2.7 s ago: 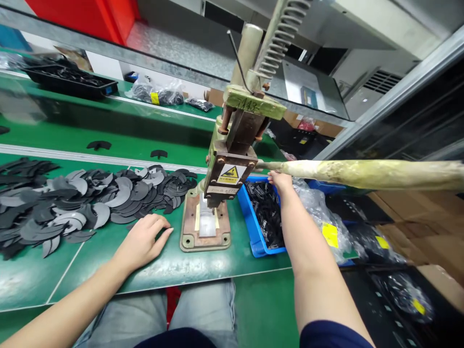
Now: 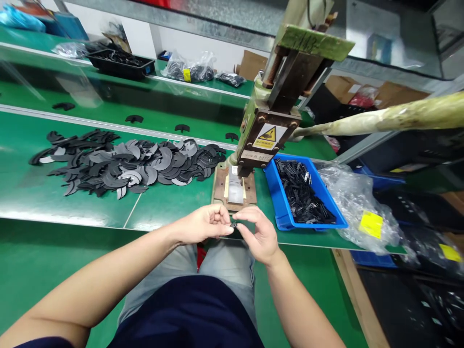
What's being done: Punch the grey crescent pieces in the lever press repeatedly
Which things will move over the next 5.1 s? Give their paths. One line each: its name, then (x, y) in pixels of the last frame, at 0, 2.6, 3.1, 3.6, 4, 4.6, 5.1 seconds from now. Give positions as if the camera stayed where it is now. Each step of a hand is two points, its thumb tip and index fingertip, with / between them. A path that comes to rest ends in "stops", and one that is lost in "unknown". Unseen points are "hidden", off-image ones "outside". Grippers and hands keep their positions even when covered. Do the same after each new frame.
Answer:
tape-wrapped press lever: (384, 118) (311, 185) (311, 185) (310, 181) (309, 180) (310, 181) (311, 184)
small black plastic strip: (233, 225) (237, 183) stops
grey crescent piece: hidden (215, 150) (212, 184) (203, 200) (201, 200) (200, 191) (222, 174)
left hand: (234, 230)/(228, 224) (218, 150)/(214, 149) (214, 182)/(210, 182) (193, 201)/(191, 201) (207, 207)/(204, 198) (204, 194)/(194, 194) (228, 180)/(218, 179)
right hand: (239, 227)/(237, 216) (309, 216)/(302, 224) (310, 214)/(303, 225) (310, 214)/(303, 223) (309, 214)/(303, 223) (311, 216)/(303, 223) (313, 215)/(303, 224)

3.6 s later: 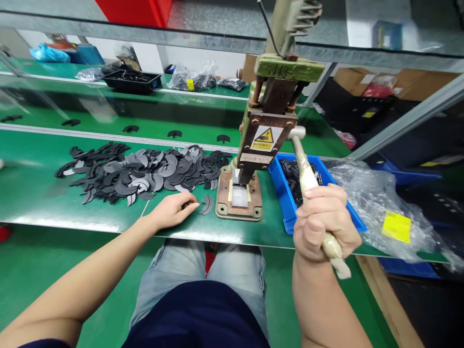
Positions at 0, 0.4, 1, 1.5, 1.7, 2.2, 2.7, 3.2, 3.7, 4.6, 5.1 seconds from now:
grey crescent piece: (207, 205) (205, 205) (203, 196) (224, 178) (232, 176) (233, 187) (240, 189) stops
grey crescent piece: hidden hidden hidden hidden hidden hidden hidden hidden (220, 158) (222, 180) (228, 181)
left hand: (196, 206)/(195, 206) (210, 212)/(208, 203) (207, 199)/(197, 200) (230, 184)/(221, 183) (237, 181)/(227, 183) (241, 185)/(228, 188) (239, 193)/(236, 191) (216, 154)/(214, 148) (218, 162)/(218, 159) (228, 182)/(227, 168) (234, 181)/(227, 183)
right hand: (309, 217)/(305, 227) (309, 217)/(305, 226) (311, 219)/(305, 227) (312, 218)/(305, 228) (314, 219)/(306, 229) (313, 218)/(306, 227) (310, 217)/(307, 228) (311, 215)/(307, 228) (316, 216)/(307, 229) (311, 216)/(306, 227) (320, 218)/(308, 228)

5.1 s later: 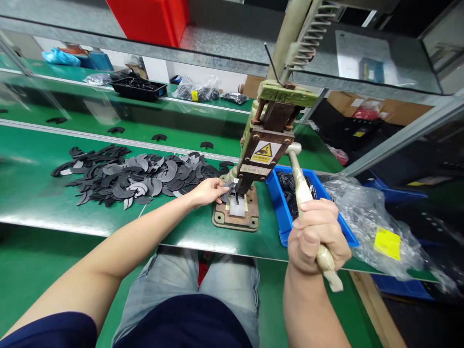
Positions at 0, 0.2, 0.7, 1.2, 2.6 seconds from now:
tape-wrapped press lever: (304, 195) (303, 195) (303, 195) (389, 188) (411, 133)
small black plastic strip: (237, 195) (237, 195) (237, 195) (237, 195) (234, 221)
grey crescent piece: (237, 197) (237, 197) (237, 197) (237, 197) (232, 222)
grey crescent piece: (227, 189) (228, 190) (227, 192) (227, 194) (217, 221)
left hand: (233, 190)/(226, 191) (233, 191)/(225, 191) (235, 192)/(227, 190) (235, 192)/(228, 192) (226, 216)/(215, 214)
right hand: (313, 231)/(302, 240) (311, 230)/(302, 240) (310, 229)/(301, 240) (385, 157)/(369, 190) (229, 230)/(225, 226)

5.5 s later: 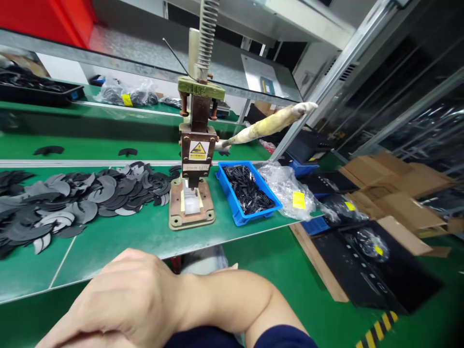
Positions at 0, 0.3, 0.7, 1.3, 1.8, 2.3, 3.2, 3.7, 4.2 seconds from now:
small black plastic strip: hidden hidden hidden (251, 184) (250, 187) (202, 221) (196, 225) (183, 206) (189, 192)
right hand: outside/(51, 343) (174, 249)/(169, 243) (252, 210)/(255, 194) (247, 184)/(249, 183) (249, 186)/(248, 184) (207, 217)/(208, 216) (200, 218)/(200, 219) (219, 210)/(218, 209) (229, 195)/(228, 190)

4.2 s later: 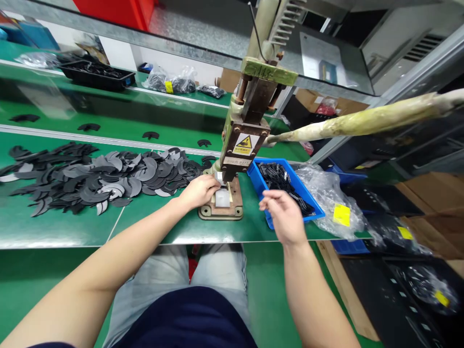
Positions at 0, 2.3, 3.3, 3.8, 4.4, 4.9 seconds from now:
tape-wrapped press lever: (366, 121) (282, 181) stops
grey crescent piece: hidden (213, 153) (219, 192) stops
left hand: (219, 188)/(221, 190) (216, 154)/(214, 154) (224, 185)/(220, 183) (224, 182)/(215, 185) (225, 185)/(216, 187) (225, 186)/(221, 186)
right hand: (268, 199)/(265, 193) (289, 208)/(281, 219) (286, 213)/(280, 220) (283, 212)/(279, 220) (285, 212)/(280, 219) (287, 211)/(282, 220)

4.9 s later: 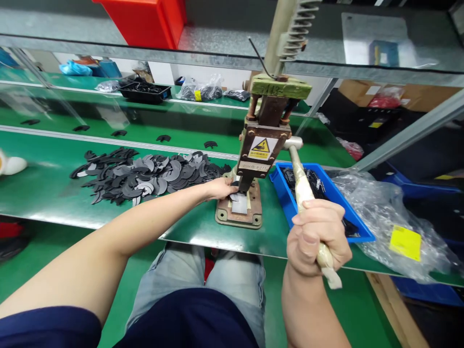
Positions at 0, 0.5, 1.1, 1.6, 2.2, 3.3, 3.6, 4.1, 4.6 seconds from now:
tape-wrapped press lever: (304, 193) (304, 193) (304, 193) (304, 193) (304, 192) (304, 192) (304, 192) (404, 153) (378, 123)
small black plastic strip: (239, 194) (239, 194) (239, 194) (239, 194) (239, 194) (239, 194) (239, 194) (239, 194) (233, 209)
grey crescent piece: (235, 195) (239, 195) (239, 195) (239, 195) (239, 195) (239, 195) (239, 195) (239, 195) (230, 209)
grey crescent piece: hidden hidden hidden (215, 154) (225, 185) (230, 190) (229, 189) (229, 194) (206, 209)
left hand: (243, 192)/(238, 191) (216, 177)/(215, 177) unknown
right hand: (306, 229)/(301, 238) (306, 226)/(300, 235) (309, 227)/(301, 237) (309, 228)/(300, 236) (308, 228)/(300, 236) (308, 228)/(300, 238) (308, 228)/(301, 236) (392, 132)/(384, 135) (216, 216)/(221, 210)

